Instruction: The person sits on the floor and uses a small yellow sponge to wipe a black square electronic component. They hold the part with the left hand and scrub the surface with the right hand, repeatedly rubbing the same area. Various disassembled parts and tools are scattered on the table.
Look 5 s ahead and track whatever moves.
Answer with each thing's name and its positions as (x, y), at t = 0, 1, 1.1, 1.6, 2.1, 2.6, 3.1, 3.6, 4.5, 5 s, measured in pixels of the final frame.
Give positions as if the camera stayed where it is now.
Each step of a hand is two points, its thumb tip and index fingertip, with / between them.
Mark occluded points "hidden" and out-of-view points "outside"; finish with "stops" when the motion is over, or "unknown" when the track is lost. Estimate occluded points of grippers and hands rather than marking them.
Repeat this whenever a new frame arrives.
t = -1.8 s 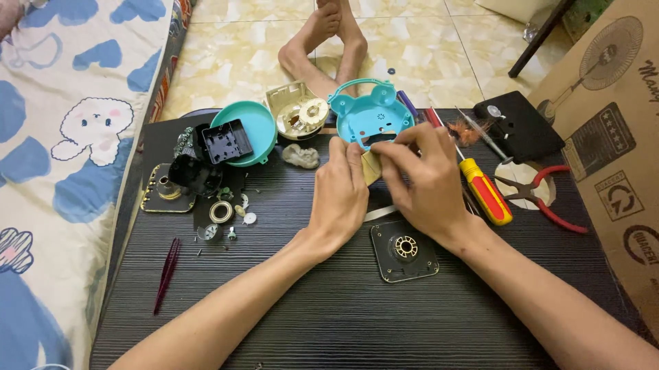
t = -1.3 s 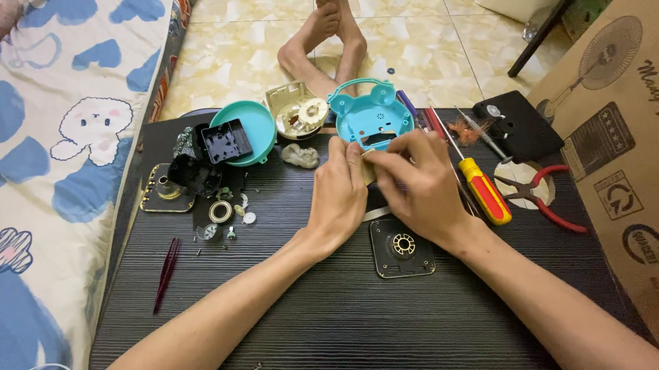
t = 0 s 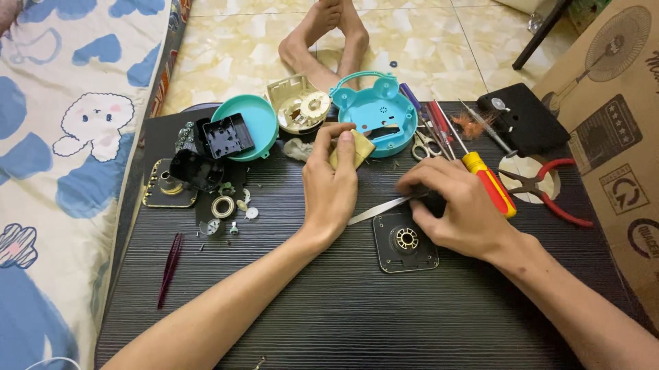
black square plate with round hub: (406, 241) (406, 241) (406, 241) (406, 218) (383, 115) (382, 116) stops
silver tweezers: (387, 207) (387, 171) stops
left hand: (346, 134)/(358, 125) (343, 134)/(348, 128) (342, 135)/(347, 128) (337, 133)/(341, 126) (339, 134)/(345, 127) (341, 135)/(347, 129) (358, 146)/(366, 129) (369, 160)/(360, 146) (351, 124)/(347, 117) (348, 124)/(359, 125)
right hand: (414, 204)/(400, 190) (407, 243)/(392, 188) (409, 283)/(385, 201) (401, 245)/(392, 190) (361, 129)/(379, 94) (361, 129)/(377, 92) (396, 150)/(383, 147) (389, 163)/(382, 151) (376, 166)/(369, 160) (381, 165)/(372, 159)

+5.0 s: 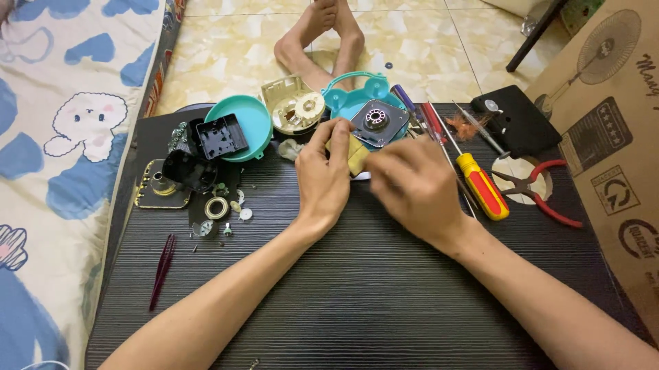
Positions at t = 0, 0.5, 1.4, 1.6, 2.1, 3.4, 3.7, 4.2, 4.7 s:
right hand: (376, 165)/(367, 159) (372, 169)/(364, 166) (376, 160)/(370, 157) (374, 159)/(369, 156) (370, 175)/(364, 169) (369, 166)/(368, 165) (362, 178)/(364, 170) (363, 176)/(362, 169) (365, 172)/(361, 168)

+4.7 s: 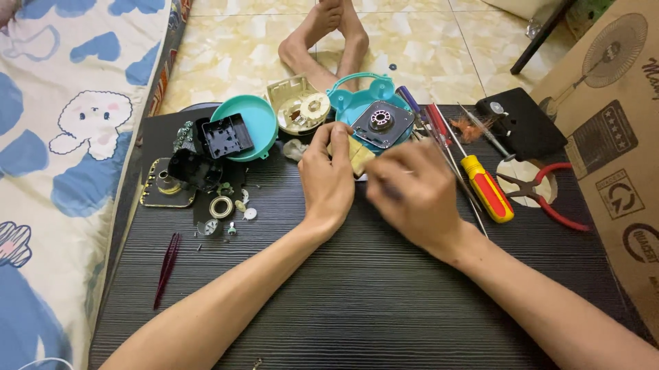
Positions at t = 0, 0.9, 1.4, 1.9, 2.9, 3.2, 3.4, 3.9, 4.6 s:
right hand: (371, 173)/(367, 169) (360, 177)/(353, 174) (371, 161)/(365, 157) (367, 172)/(357, 166) (375, 158)/(367, 154) (362, 176)/(354, 173) (363, 178)/(355, 173) (372, 163)/(363, 158) (363, 175)/(353, 171)

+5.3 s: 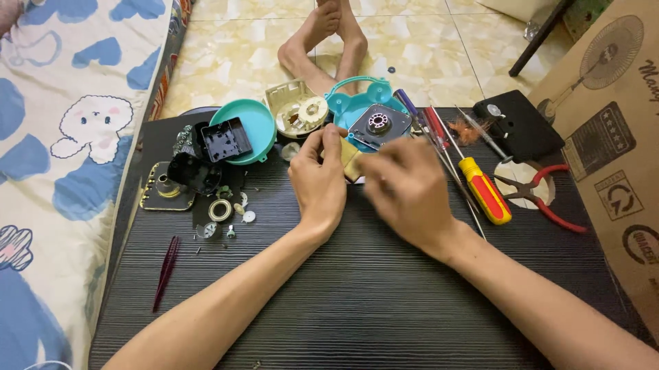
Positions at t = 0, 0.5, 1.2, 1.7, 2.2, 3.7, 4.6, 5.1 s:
right hand: (369, 169)/(361, 164) (361, 181)/(352, 176) (369, 173)/(358, 166) (368, 175)/(360, 167) (362, 181)/(354, 177) (375, 161)/(365, 159) (358, 183)/(350, 180) (371, 158)/(365, 155)

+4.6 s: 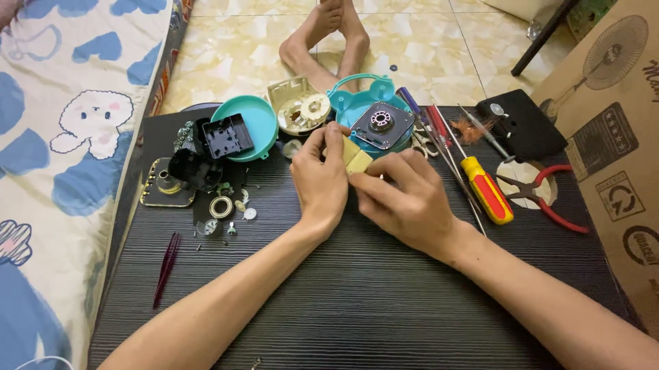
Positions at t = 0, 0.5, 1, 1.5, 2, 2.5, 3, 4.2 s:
right hand: (358, 182)/(350, 179) (371, 158)/(365, 154) (360, 179)/(351, 174) (372, 167)/(362, 163) (362, 179)/(355, 172) (366, 174)/(356, 169) (370, 169)/(364, 165) (372, 165)/(363, 160)

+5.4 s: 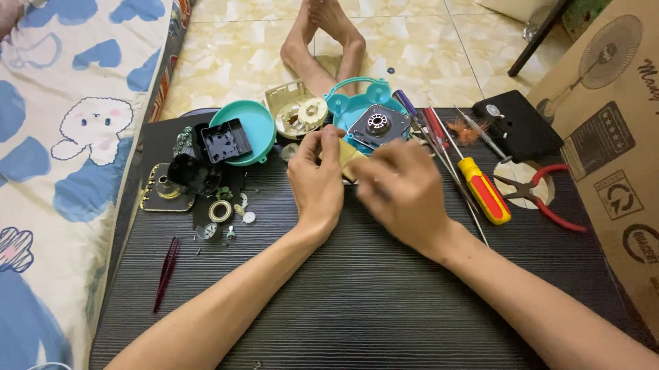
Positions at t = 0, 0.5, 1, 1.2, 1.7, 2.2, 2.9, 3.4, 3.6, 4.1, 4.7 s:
right hand: (363, 172)/(353, 167) (363, 168)/(356, 164) (353, 191)/(350, 180) (355, 192)/(352, 181) (368, 164)/(358, 158) (358, 182)/(348, 175) (369, 163)/(356, 155) (365, 180)/(352, 172) (365, 181)/(353, 172) (374, 172)/(362, 164) (376, 173)/(365, 169)

